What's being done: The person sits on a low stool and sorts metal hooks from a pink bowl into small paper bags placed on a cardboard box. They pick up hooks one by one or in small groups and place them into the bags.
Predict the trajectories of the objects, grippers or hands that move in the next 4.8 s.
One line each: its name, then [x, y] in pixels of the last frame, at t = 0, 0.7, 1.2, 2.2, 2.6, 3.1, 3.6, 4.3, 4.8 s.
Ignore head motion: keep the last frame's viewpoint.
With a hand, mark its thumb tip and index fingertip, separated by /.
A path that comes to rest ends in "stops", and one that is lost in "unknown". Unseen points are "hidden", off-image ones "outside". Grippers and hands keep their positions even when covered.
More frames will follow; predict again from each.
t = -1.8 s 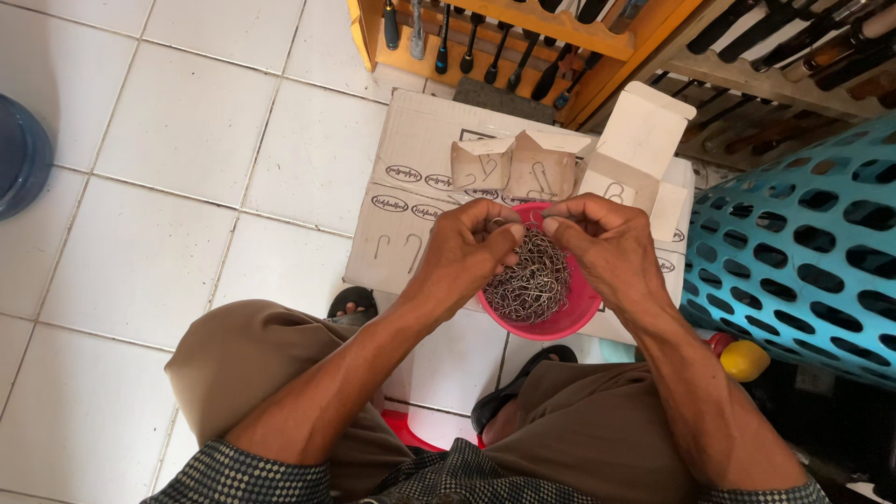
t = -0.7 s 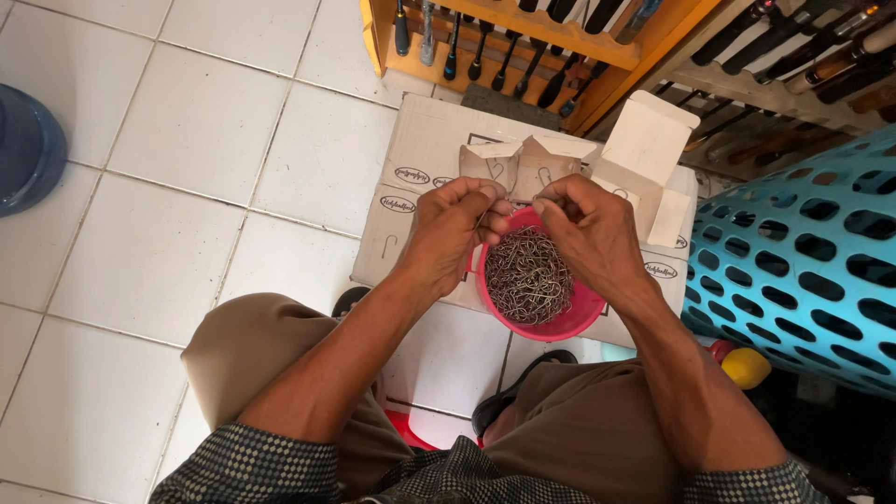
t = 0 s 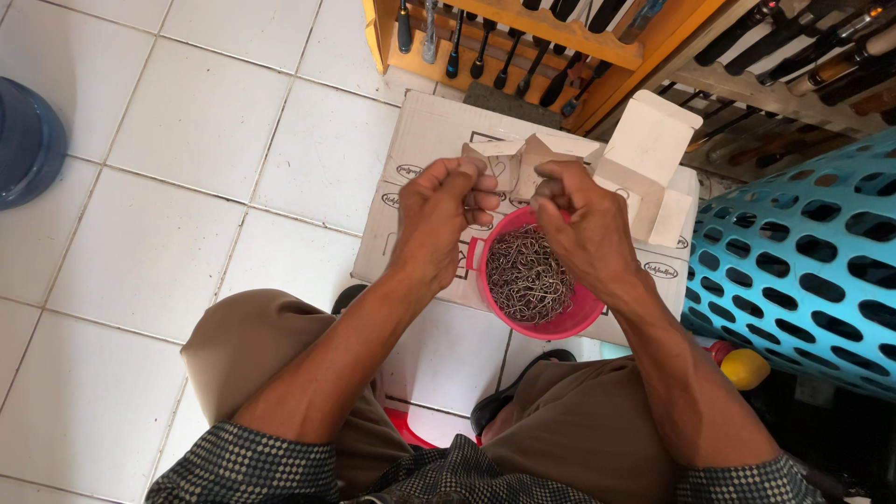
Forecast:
small metal hook: [536, 196] [499, 160] hidden hidden hidden hidden hidden hidden hidden
metal hook: hidden hidden hidden hidden hidden [561, 252] [563, 248] [541, 252] [579, 228]
left hand: [471, 170]/[485, 169] [461, 154]/[479, 153] [458, 156]/[476, 155] [483, 173]/[499, 174] [488, 179]/[504, 182] [509, 200]/[523, 203] [545, 261]/[552, 241] [534, 258]/[541, 251] [518, 219]/[535, 226]
right hand: [535, 199]/[535, 172] [512, 168]/[510, 164] [540, 206]/[529, 202] [535, 258]/[533, 266] [547, 260]/[561, 264] [564, 255]/[562, 252] [572, 245]/[569, 248] [555, 254]/[541, 243] [587, 234]/[577, 220]

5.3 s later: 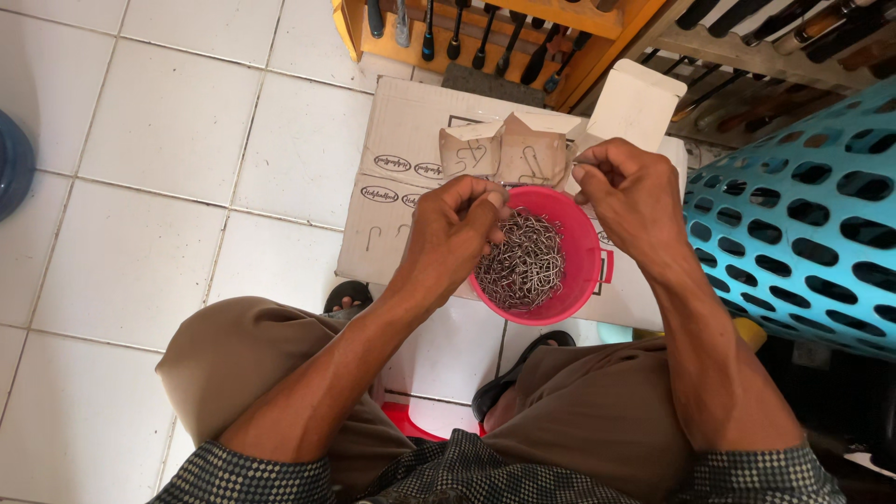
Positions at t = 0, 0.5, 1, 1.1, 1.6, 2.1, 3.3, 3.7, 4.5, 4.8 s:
metal hook: [575, 165] [569, 143] hidden hidden hidden hidden hidden hidden hidden hidden
large metal hook: hidden hidden hidden hidden hidden [539, 221] [525, 235] [514, 243] [618, 165] [611, 168]
left hand: [493, 198]/[507, 202] [487, 192]/[502, 194] [484, 188]/[499, 190] [485, 190]/[501, 191] [499, 205]/[513, 209] [502, 212]/[519, 213] [513, 238]/[524, 242] [516, 247]/[530, 245] [496, 206]/[512, 203] [492, 203]/[508, 197]
right hand: [579, 174]/[575, 167] [582, 159]/[572, 146] [549, 247]/[537, 242] [546, 250]/[532, 248] [549, 246]/[546, 253] [548, 219]/[544, 222] [554, 242]/[535, 237] [552, 246]/[537, 255] [632, 171]/[626, 179] [631, 171]/[624, 183]

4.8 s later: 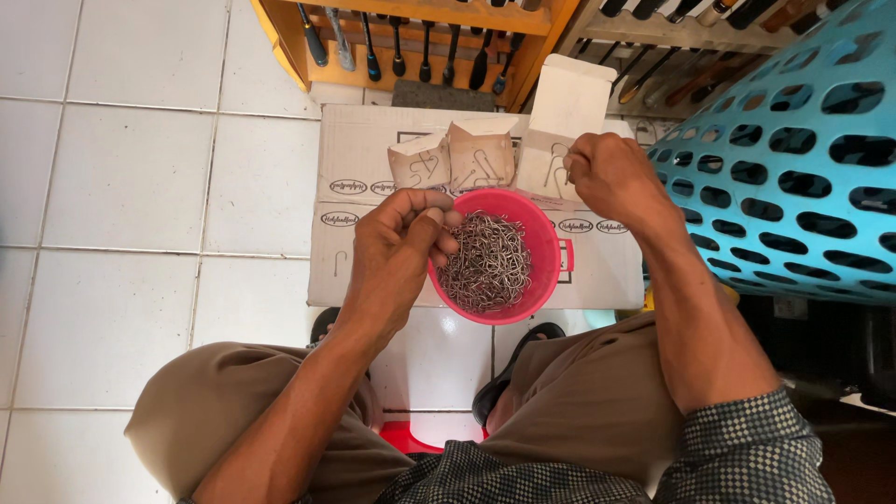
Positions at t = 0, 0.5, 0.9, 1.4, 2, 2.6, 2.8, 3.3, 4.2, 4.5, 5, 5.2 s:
metal hook: hidden hidden hidden hidden hidden [519, 219] [515, 218] [508, 227] [497, 211] [503, 216] [511, 239] [510, 239]
left hand: [436, 213]/[451, 205] [416, 203]/[431, 192] [401, 204]/[417, 194] [402, 206]/[421, 195] [405, 205]/[424, 193] [435, 224]/[454, 212] [432, 221]/[450, 210] [479, 251]/[484, 227] [472, 232]/[481, 227] [462, 228]/[476, 224] [461, 223]/[475, 215] [459, 221]/[472, 214]
right hand: [574, 160]/[571, 173] [545, 174]/[535, 171] [496, 263]/[480, 243] [490, 258]/[502, 251] [509, 245]/[503, 249] [530, 226]/[519, 222] [537, 215]/[522, 214] [528, 219]/[517, 219] [515, 218]/[508, 207] [516, 215]/[501, 210] [506, 238]/[502, 252] [503, 236]/[507, 260]

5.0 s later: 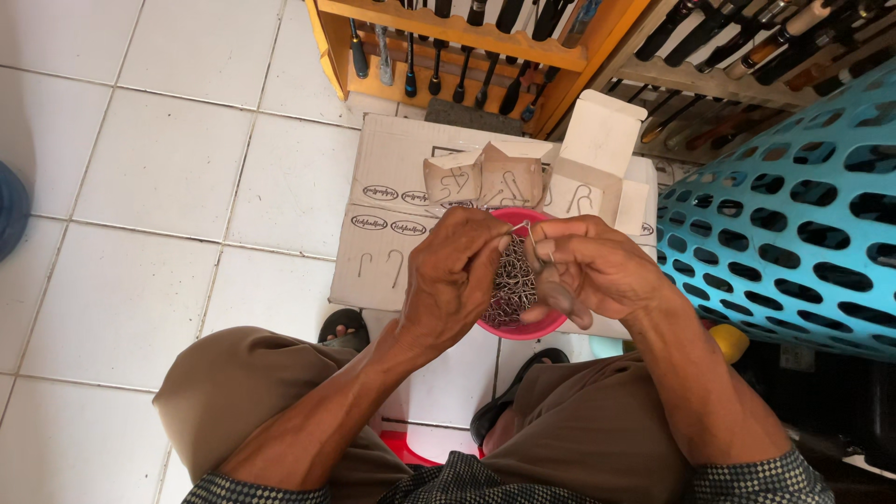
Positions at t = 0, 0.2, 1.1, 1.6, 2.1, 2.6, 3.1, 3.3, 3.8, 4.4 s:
metal hook: [543, 256] [543, 255] [544, 212] [541, 195] hidden hidden hidden hidden hidden hidden
large metal hook: [521, 227] [519, 225] [469, 220] [465, 218] [466, 220] [496, 225] [584, 188] [579, 193] [554, 199] [554, 199]
large metal hook: hidden hidden hidden hidden hidden [487, 230] [457, 220] [455, 217] [446, 218] [458, 210]
left hand: [500, 235]/[515, 228] [499, 233]/[512, 228] [465, 210]/[474, 211] [463, 209]/[469, 212] [464, 209]/[471, 212] [481, 227]/[495, 226] [449, 221]/[466, 204] [445, 219]/[462, 200] [437, 210]/[450, 197] [434, 200]/[460, 183]
right hand: [539, 254]/[533, 268] [536, 252]/[538, 275] [549, 211]/[540, 211] [552, 184]/[551, 193] [535, 170]/[531, 173] [511, 214]/[500, 207] [602, 175]/[594, 173] [601, 176]/[592, 174] [505, 246]/[501, 244] [478, 275]/[477, 273]

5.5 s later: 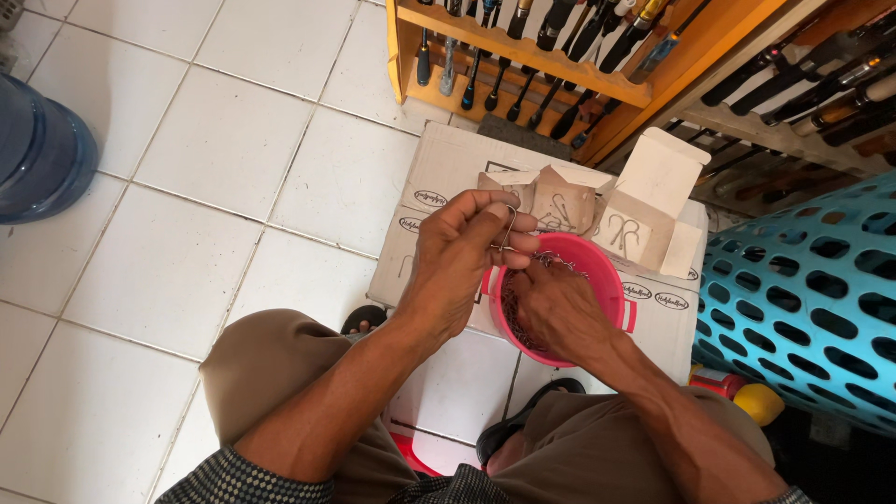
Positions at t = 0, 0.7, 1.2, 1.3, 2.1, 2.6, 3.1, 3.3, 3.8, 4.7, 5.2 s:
large metal hook: [507, 227] [517, 229] [516, 235] [485, 208] [471, 199] [471, 202] [473, 206] [477, 205] [512, 240] [530, 267] [527, 261]
small metal hook: hidden [565, 263] [562, 239] [576, 221] [522, 191] hidden hidden hidden hidden hidden hidden
left hand: [499, 209]/[517, 205] [523, 233]/[529, 226] [518, 243]/[528, 234] [498, 214]/[504, 205] [486, 201]/[496, 195] [484, 202]/[494, 197] [488, 208]/[497, 203] [489, 208]/[499, 203] [522, 242]/[530, 242] [539, 278]/[546, 275] [535, 268]/[545, 265]
right hand: [523, 303]/[524, 292] [575, 268]/[563, 271] [571, 246]/[563, 249] [578, 219]/[574, 218] [528, 197]/[531, 199] [530, 289]/[528, 295] [515, 296]/[518, 299] [534, 295]/[532, 300] [571, 284]/[563, 285] [568, 286]/[548, 277] [558, 282]/[554, 279]

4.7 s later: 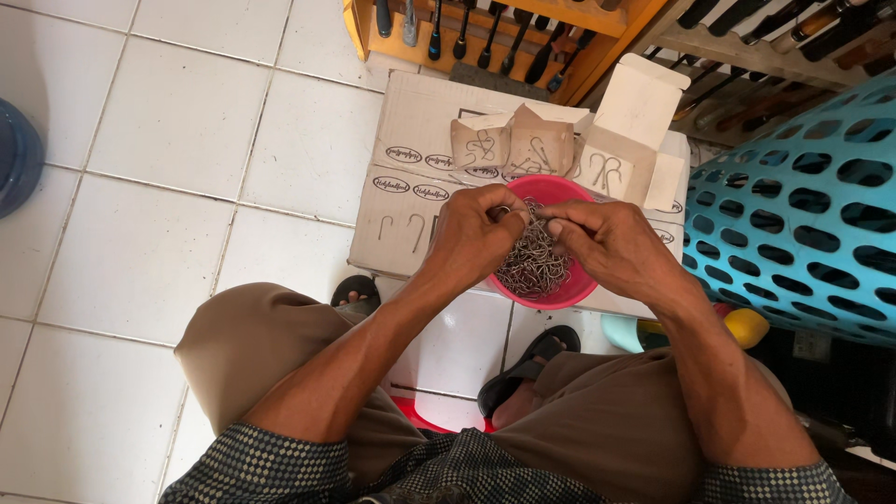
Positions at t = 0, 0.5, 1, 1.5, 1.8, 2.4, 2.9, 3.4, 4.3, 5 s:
large metal hook: [510, 211] [506, 205] [458, 168] [435, 137] hidden hidden hidden hidden hidden hidden
small metal hook: [539, 218] [530, 216] [508, 157] hidden hidden hidden hidden hidden hidden hidden
metal hook: hidden hidden hidden hidden hidden hidden hidden [535, 207] [549, 221] [537, 218]
left hand: [520, 221]/[527, 218] [515, 212]/[525, 208] [448, 142]/[471, 146] [443, 140]/[456, 126] [450, 139]/[450, 117] [448, 149]/[472, 132] [469, 152]/[488, 145] [510, 200]/[525, 199] [521, 224]/[532, 222] [520, 224]/[532, 224]
right hand: [550, 226]/[529, 219] [540, 224]/[535, 221] [518, 157]/[522, 162] [509, 161]/[516, 174] [508, 254]/[507, 250] [490, 251]/[499, 253] [522, 233]/[524, 239] [546, 204]/[549, 216] [557, 212]/[548, 216] [550, 224]/[543, 227]

